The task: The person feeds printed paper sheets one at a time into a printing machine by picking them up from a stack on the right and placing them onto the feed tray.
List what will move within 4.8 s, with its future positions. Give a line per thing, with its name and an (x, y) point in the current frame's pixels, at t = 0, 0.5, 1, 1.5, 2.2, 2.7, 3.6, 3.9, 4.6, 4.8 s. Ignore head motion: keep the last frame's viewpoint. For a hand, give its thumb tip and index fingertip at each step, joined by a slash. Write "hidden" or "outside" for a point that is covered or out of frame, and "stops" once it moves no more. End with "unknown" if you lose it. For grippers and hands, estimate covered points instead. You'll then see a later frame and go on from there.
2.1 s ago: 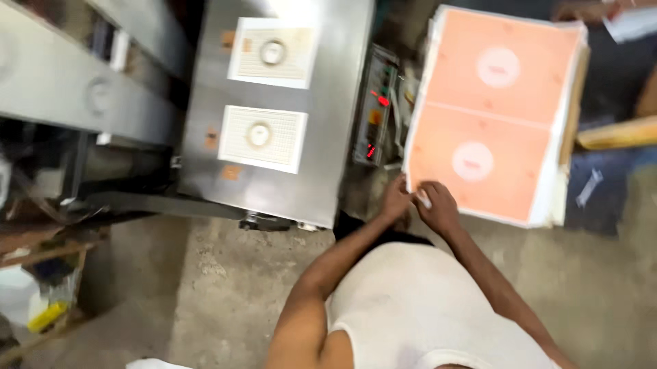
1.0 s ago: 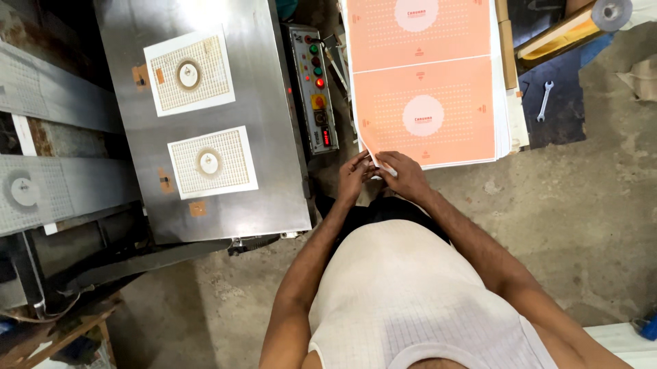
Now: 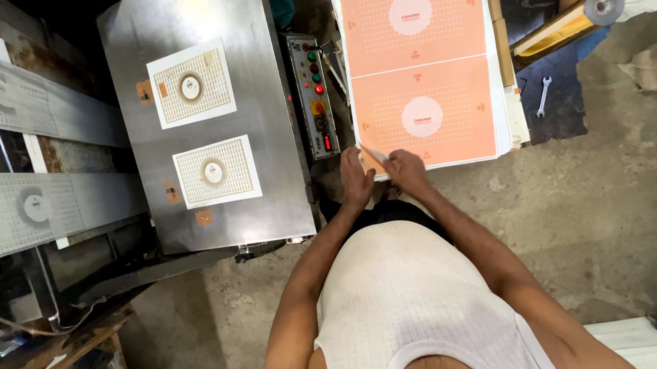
peach printed paper sheet: hidden (426, 82) (408, 82) (332, 83) (177, 111) (156, 111) (155, 117) (151, 117) (163, 101) (163, 101)
peach printed paper sheet: (417, 67) (512, 68) (423, 39) stops
left hand: (373, 170)/(360, 152) (379, 182)/(384, 172) (362, 174)/(360, 169) (270, 147)/(265, 131) (167, 202)/(164, 205) (152, 202)/(151, 208) (146, 202)/(145, 205) (143, 203)/(141, 206) (184, 265)/(181, 269) (271, 289)/(270, 300)
right hand: (386, 162)/(391, 159) (492, 111)/(499, 102) (378, 189)/(377, 173) (404, 128)/(389, 129) (221, 123)/(232, 125) (207, 123)/(217, 121) (242, 121)/(248, 117) (243, 118)/(250, 114) (283, 84)/(289, 55) (279, 69)/(290, 48)

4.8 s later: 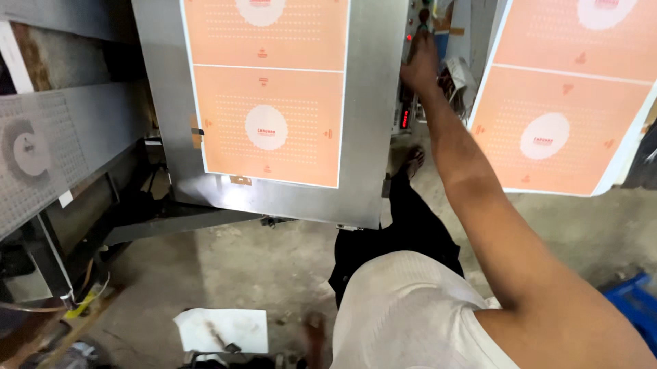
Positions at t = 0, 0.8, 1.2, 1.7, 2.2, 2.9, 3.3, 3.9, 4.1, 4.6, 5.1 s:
peach printed paper sheet: (570, 75) (569, 82) (537, 77) (552, 98) (496, 70) (289, 53) (264, 67) hidden hidden hidden (108, 255)
peach printed paper sheet: hidden hidden hidden hidden (562, 66) (562, 66) (562, 66) (507, 52) (517, 56) (509, 67) outside
left hand: (320, 299)/(312, 306) (443, 221)/(432, 202) (495, 202)/(479, 183) (503, 206)/(497, 195) (423, 256)/(416, 229) (223, 166)/(218, 164) (195, 169)/(192, 174) (234, 185)/(227, 180) (433, 180)/(404, 149) (486, 197)/(480, 184) (305, 231)/(295, 212)
right hand: (394, 56)/(417, 34) (630, 204)/(641, 206) (569, 185)/(564, 190) (573, 205)/(592, 198) (543, 193)/(561, 165) (342, 112)/(348, 90) (334, 125)/(334, 108) (564, 171)/(564, 176) (509, 179)/(516, 179) (556, 195)/(594, 183) (537, 161)/(519, 124)

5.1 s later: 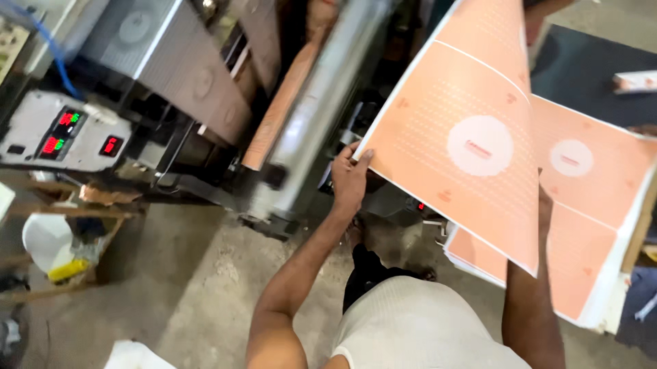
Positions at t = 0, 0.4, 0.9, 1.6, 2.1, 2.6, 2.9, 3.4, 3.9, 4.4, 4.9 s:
peach printed paper sheet: (477, 92) (397, 111) (357, 119) hidden hidden hidden (281, 102) hidden hidden hidden hidden
peach printed paper sheet: (575, 210) (575, 210) (575, 210) (534, 199) (547, 212) (503, 115) (438, 77) (359, 92) (318, 81) stops
peach printed paper sheet: hidden hidden hidden hidden hidden (577, 200) (577, 200) (577, 200) (577, 200) (543, 181) (532, 183)
left hand: (371, 150)/(369, 141) (309, 154)/(305, 152) (280, 158)/(277, 160) (430, 211)/(416, 185) (487, 250)/(484, 242) (408, 143)/(409, 133) (333, 140)/(332, 141) (298, 147)/(295, 150) (255, 115)/(256, 115) (455, 208)/(440, 185) (495, 215)/(491, 208)
right hand: (520, 174)/(514, 160) (413, 134)/(421, 126) (406, 134)/(408, 128) (543, 271)/(543, 275) (562, 283)/(578, 282) (541, 197)/(533, 181) (480, 122)/(484, 111) (400, 116)/(404, 110) (509, 181)/(515, 180) (533, 244)/(540, 246) (567, 268)/(595, 267)

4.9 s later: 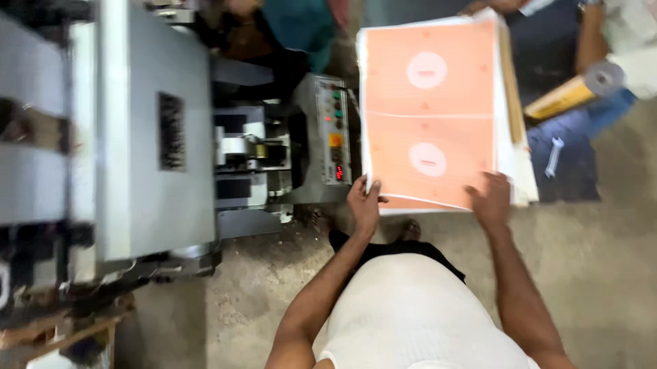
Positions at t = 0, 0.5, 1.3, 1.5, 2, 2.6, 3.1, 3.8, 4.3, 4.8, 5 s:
peach printed paper sheet: (428, 116) (343, 64) (281, 133) (264, 136) hidden hidden hidden hidden hidden hidden hidden
peach printed paper sheet: hidden (477, 108) (477, 108) (477, 108) (451, 111) (450, 124) (450, 125) (271, 128) (229, 149) hidden hidden
peach printed paper sheet: hidden hidden hidden hidden hidden hidden (335, 130) (335, 130) (335, 130) (440, 114) (472, 114)
left hand: (375, 181)/(373, 175) (222, 187)/(221, 180) (202, 205)/(200, 208) (185, 213)/(182, 217) (202, 179)/(200, 173) (402, 210)/(381, 195) (372, 175)/(372, 169) (226, 206)/(223, 207) (180, 226)/(176, 228) (329, 180)/(319, 169) (414, 201)/(395, 183)
right hand: (463, 187)/(482, 174) (362, 130)/(350, 121) (272, 138)/(277, 130) (292, 139)/(293, 133) (474, 171)/(479, 173) (459, 202)/(463, 203) (474, 180)/(492, 164) (295, 132)/(297, 120) (321, 142)/(322, 136) (496, 185)/(499, 187) (472, 192)/(476, 193)

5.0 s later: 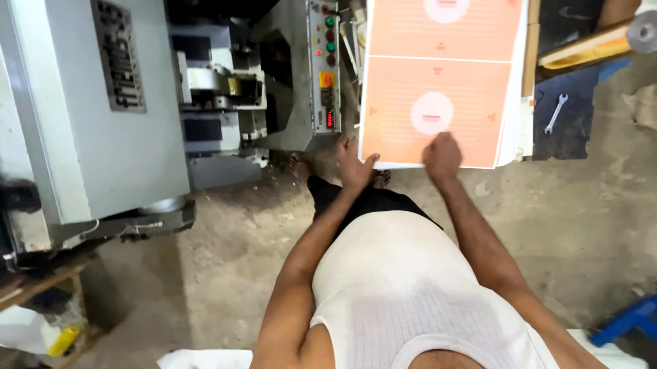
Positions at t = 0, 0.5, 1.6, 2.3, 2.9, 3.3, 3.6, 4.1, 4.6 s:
peach printed paper sheet: (438, 59) (425, 78) (147, 96) hidden hidden hidden (100, 186) (100, 186) hidden
peach printed paper sheet: hidden (398, 166) (398, 166) (417, 59) (476, 75) (434, 98) (293, 66) (218, 85) (190, 87)
left hand: (374, 155)/(355, 136) (352, 127)/(349, 115) (178, 177)/(176, 180) (156, 153)/(155, 149) (405, 167)/(393, 155) (344, 139)/(338, 124) (218, 173)/(217, 167) (191, 174)/(187, 175) (145, 186)/(142, 191)
right hand: (434, 144)/(437, 144) (465, 131)/(480, 112) (259, 101)/(262, 87) (474, 130)/(478, 134) (458, 160)/(460, 160) (476, 139)/(477, 122) (384, 91)/(376, 73) (266, 102)/(267, 84) (338, 105)/(339, 98)

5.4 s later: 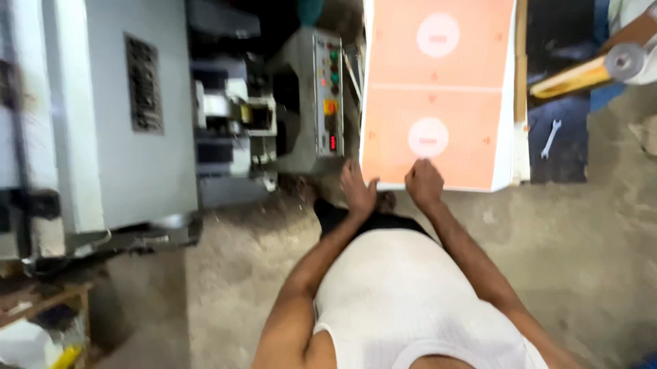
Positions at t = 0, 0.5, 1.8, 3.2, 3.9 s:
peach printed paper sheet: (434, 88) (419, 84) (224, 90) hidden (87, 105)
peach printed paper sheet: hidden (399, 196) (399, 196) (434, 113) (203, 71)
left hand: (376, 181)/(356, 162) (344, 148)/(342, 138) (156, 182)/(156, 186) (357, 149)/(355, 143) (188, 166)/(184, 168)
right hand: (414, 171)/(418, 172) (461, 156)/(472, 139) (273, 104)/(273, 98) (465, 153)/(470, 143) (267, 90)/(270, 74)

